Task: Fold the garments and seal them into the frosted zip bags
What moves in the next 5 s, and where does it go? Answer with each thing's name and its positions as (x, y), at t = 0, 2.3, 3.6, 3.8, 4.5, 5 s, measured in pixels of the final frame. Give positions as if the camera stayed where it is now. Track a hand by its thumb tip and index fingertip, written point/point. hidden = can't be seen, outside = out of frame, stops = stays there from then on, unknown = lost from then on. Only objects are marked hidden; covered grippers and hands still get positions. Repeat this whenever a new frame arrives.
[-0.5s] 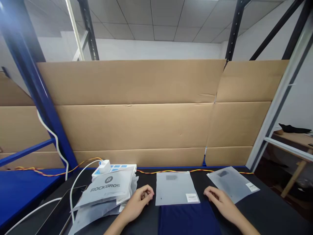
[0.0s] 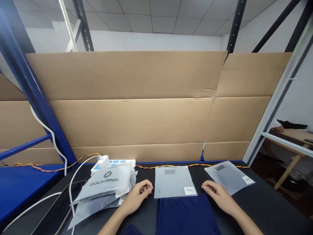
navy blue garment: (186, 217) (198, 234) outside (210, 227) (208, 197) (193, 176)
frosted zip bag: (174, 181) (174, 181) (174, 181) (178, 179) (166, 215) (162, 223)
left hand: (153, 188)/(152, 191) outside outside/(206, 230) (169, 197)/(174, 186) (151, 209)/(161, 186) (156, 193)/(159, 200)

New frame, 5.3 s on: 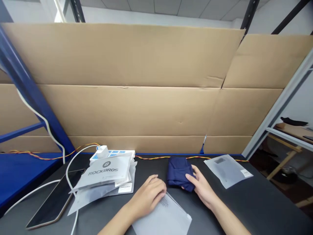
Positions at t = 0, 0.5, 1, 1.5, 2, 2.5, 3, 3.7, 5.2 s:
navy blue garment: (179, 173) (176, 181) (178, 190) (184, 203) (182, 208) (177, 200) (172, 211) (172, 221) (188, 206)
frosted zip bag: (164, 219) (164, 217) (165, 219) (166, 223) (166, 225) (163, 219) (166, 218) (171, 220) (186, 204)
left hand: (163, 192)/(166, 196) (163, 188)/(163, 192) (166, 192)/(161, 193) (172, 202)/(164, 199) (174, 208)/(167, 204) (165, 191)/(161, 194) (164, 193)/(161, 195) (168, 212)/(169, 204) (162, 193)/(161, 195)
right hand: (189, 173)/(187, 167) (184, 183)/(181, 174) (182, 194)/(178, 179) (186, 206)/(178, 195) (182, 210)/(177, 197) (176, 190)/(174, 196) (183, 181)/(178, 196) (181, 190)/(181, 198) (195, 172)/(198, 171)

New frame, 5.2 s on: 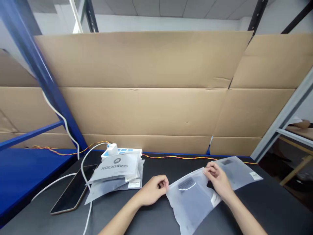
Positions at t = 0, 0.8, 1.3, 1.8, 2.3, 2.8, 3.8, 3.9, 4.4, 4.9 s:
navy blue garment: (194, 203) (148, 168) hidden hidden hidden hidden hidden hidden hidden hidden
frosted zip bag: (193, 200) (142, 168) (112, 165) (114, 162) stops
frosted zip bag: (238, 172) (238, 172) (238, 172) (238, 172) (238, 172) (238, 172) (186, 203) (191, 209) (195, 214) (176, 193)
left hand: (168, 189)/(168, 191) (164, 178)/(166, 184) (164, 187)/(168, 184) (171, 188)/(174, 174) (171, 185)/(175, 174) (171, 184)/(175, 174) (171, 180)/(172, 184) (174, 183)/(175, 187) (177, 185)/(176, 191) (160, 164)/(160, 169)
right hand: (201, 171)/(204, 170) (165, 152)/(167, 139) (136, 155)/(140, 147) (183, 180)/(179, 174) (185, 181)/(179, 174) (197, 170)/(193, 167) (185, 181)/(186, 171) (181, 186)/(181, 181) (177, 186)/(180, 193) (198, 176)/(194, 177)

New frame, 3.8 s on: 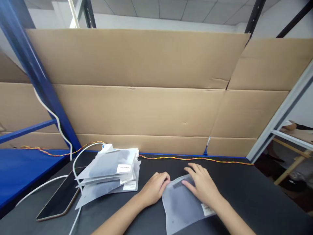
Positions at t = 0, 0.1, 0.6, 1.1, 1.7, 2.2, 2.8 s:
frosted zip bag: (184, 206) (189, 211) (193, 217) (174, 195) (178, 205) (178, 205) (182, 203)
navy blue garment: hidden hidden hidden hidden hidden (180, 203) (186, 176)
left hand: (169, 182)/(170, 186) (172, 185)/(173, 188) (175, 187)/(174, 192) (158, 164)/(158, 170) (164, 171)/(163, 177) (163, 171)/(163, 176) (169, 176)/(169, 180)
right hand: (183, 182)/(184, 172) (179, 187)/(178, 183) (175, 187)/(178, 195) (197, 177)/(192, 178) (187, 185)/(183, 186) (189, 191)/(188, 189) (192, 178)/(189, 175)

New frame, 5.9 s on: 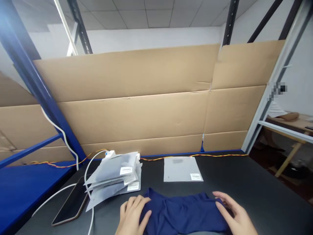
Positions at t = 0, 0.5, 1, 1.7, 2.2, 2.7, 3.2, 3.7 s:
navy blue garment: (185, 213) (185, 213) (185, 213) (178, 199) stops

